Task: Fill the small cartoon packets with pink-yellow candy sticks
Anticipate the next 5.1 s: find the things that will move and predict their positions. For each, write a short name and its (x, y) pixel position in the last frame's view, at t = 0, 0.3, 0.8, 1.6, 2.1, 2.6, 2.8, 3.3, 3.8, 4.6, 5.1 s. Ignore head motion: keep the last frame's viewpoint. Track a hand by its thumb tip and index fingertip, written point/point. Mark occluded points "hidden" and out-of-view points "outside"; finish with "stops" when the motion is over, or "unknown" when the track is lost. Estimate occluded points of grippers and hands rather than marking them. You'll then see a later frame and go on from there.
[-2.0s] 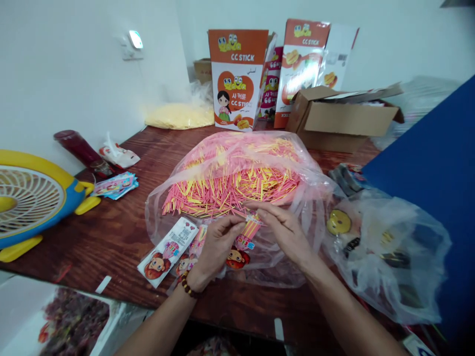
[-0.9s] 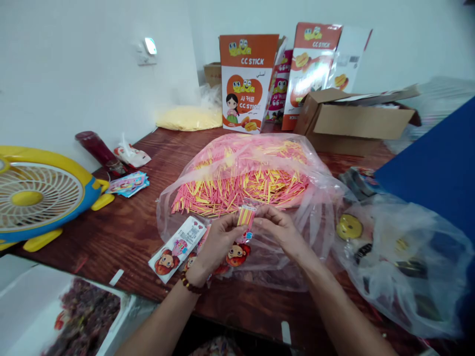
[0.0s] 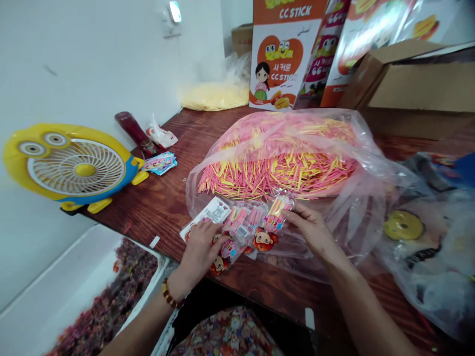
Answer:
cartoon candy packet: (272, 223) (269, 230) (246, 224) (247, 217) stops
cartoon candy packet: (224, 255) (226, 249) (223, 258) (241, 243) (254, 259) (256, 260) (262, 263) (257, 262) (259, 263) (262, 265) (264, 268)
left hand: (226, 235)/(225, 227) (233, 249)/(228, 239) (216, 239)/(218, 233) (249, 229)/(244, 232) (265, 238)/(259, 245) (264, 241)/(257, 252) (264, 245)/(258, 258) (259, 246)/(253, 258) (260, 248)/(258, 259) (262, 250)/(261, 261) (264, 253)/(262, 264)
right hand: (283, 211)/(284, 214) (281, 216)/(283, 219) (261, 207)/(261, 211) (256, 218)/(260, 223) (275, 231)/(284, 241) (285, 214)/(287, 226) (301, 182)/(300, 187) (294, 178)/(291, 180) (287, 186)/(289, 178) (293, 180)/(292, 181) (301, 177)/(301, 179)

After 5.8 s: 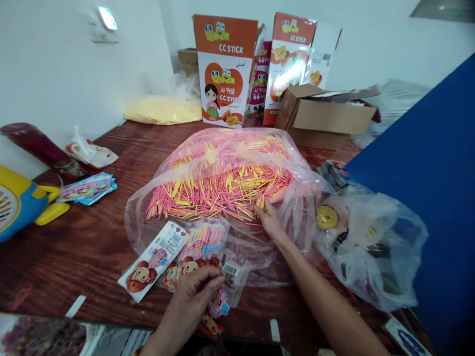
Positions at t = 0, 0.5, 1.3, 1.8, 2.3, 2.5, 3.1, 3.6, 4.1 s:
cartoon candy packet: (222, 295) (227, 296) (225, 282) (226, 263) (224, 262) (225, 259) (225, 249) (213, 252) (213, 251)
small bunch of candy sticks: (260, 202) (253, 200) (266, 209) (267, 210) (253, 220) (243, 223) (232, 229) (221, 233) (219, 229)
left hand: (222, 277)/(221, 291) (226, 279)/(224, 293) (224, 270)/(222, 274) (225, 252)/(224, 259) (225, 246)/(227, 250) (226, 243)/(228, 246) (223, 231)/(227, 228) (215, 226)/(221, 224) (226, 235)/(224, 237)
right hand: (254, 205)/(253, 201) (250, 206)/(253, 209) (255, 208)/(253, 209) (269, 200)/(267, 199) (249, 215)/(243, 214) (238, 222)/(231, 212) (242, 228)/(242, 227) (238, 219)/(237, 223) (231, 221)/(231, 219)

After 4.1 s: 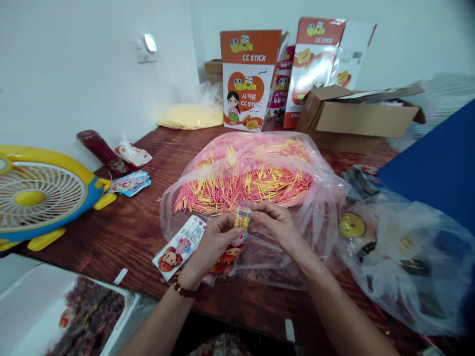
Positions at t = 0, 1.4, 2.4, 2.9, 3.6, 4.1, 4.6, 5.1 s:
cartoon candy packet: (235, 241) (239, 302) (221, 252) (224, 252) (220, 268) (222, 273) (230, 281) (220, 293)
small bunch of candy sticks: (240, 222) (243, 281) hidden hidden hidden hidden hidden hidden
stack of filled candy packets: (218, 266) (218, 266) (218, 257) (221, 256) (214, 276) (216, 284) (218, 295) (205, 296)
left hand: (246, 228)/(244, 230) (230, 300)/(232, 299) (215, 243)/(205, 231) (218, 247)/(214, 230) (215, 259)/(208, 234) (216, 274)/(213, 238) (196, 264)/(197, 234) (187, 261)/(197, 240)
right hand: (252, 216)/(251, 215) (242, 282)/(242, 280) (236, 236)/(241, 239) (231, 235)/(236, 237) (221, 259)/(226, 238) (217, 267)/(228, 243) (224, 275)/(227, 244) (228, 295)/(217, 261)

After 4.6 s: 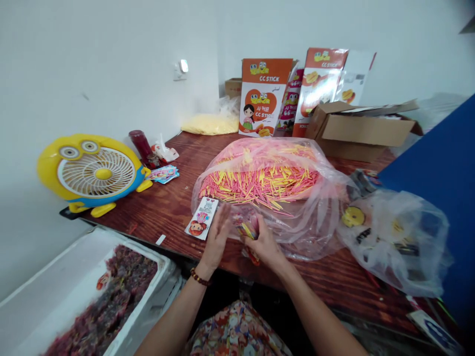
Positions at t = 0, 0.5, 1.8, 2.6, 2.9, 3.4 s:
cartoon candy packet: (250, 242) (240, 254) (246, 245) (233, 245) hidden hidden
stack of filled candy packets: (247, 235) (235, 244) (245, 243) (233, 241) (229, 229) (202, 246)
left hand: (228, 220)/(226, 203) (217, 225)/(222, 214) (235, 231)/(229, 213) (236, 229)/(231, 212) (212, 225)/(221, 223) (202, 241)/(201, 226)
right hand: (246, 237)/(247, 216) (247, 256)/(238, 232) (235, 232)/(236, 208) (226, 245)/(231, 223) (237, 240)/(232, 218) (221, 233)/(209, 222)

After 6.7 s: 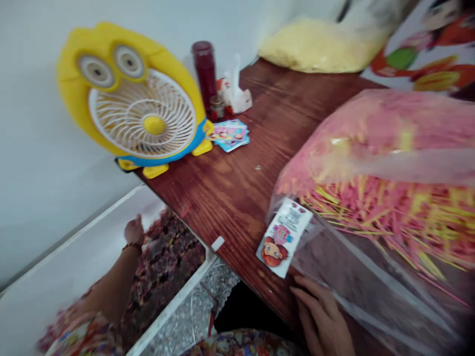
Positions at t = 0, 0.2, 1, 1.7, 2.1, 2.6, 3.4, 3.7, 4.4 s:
cartoon candy packet: (284, 235) (284, 235) (276, 230) (281, 241) (277, 235) (347, 337) (353, 321) (364, 331) (383, 311)
right hand: (303, 303)/(292, 291) (306, 302)/(292, 291) (310, 313)/(298, 309) (379, 320)/(361, 312) (389, 311)/(367, 303) (409, 315)/(404, 322) (411, 314)/(403, 320) (445, 305)/(431, 323) (418, 252)/(420, 255)

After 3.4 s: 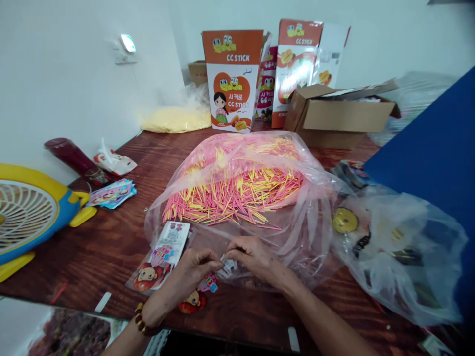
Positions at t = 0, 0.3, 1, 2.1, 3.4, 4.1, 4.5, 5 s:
cartoon candy packet: (207, 284) (216, 286) (241, 263) (237, 268) (247, 250) stops
small bunch of candy sticks: hidden hidden hidden hidden hidden (255, 214) (259, 203) (263, 195)
left hand: (222, 263)/(219, 272) (228, 261)/(224, 275) (248, 245)/(249, 249) (242, 253)/(239, 257) (255, 244)/(258, 248) stops
right hand: (226, 254)/(229, 260) (242, 237)/(247, 252) (247, 214)/(255, 215) (257, 208)/(254, 209) (264, 217)/(263, 212) (261, 220)/(258, 216) (259, 208)/(257, 212) (256, 200)/(257, 203)

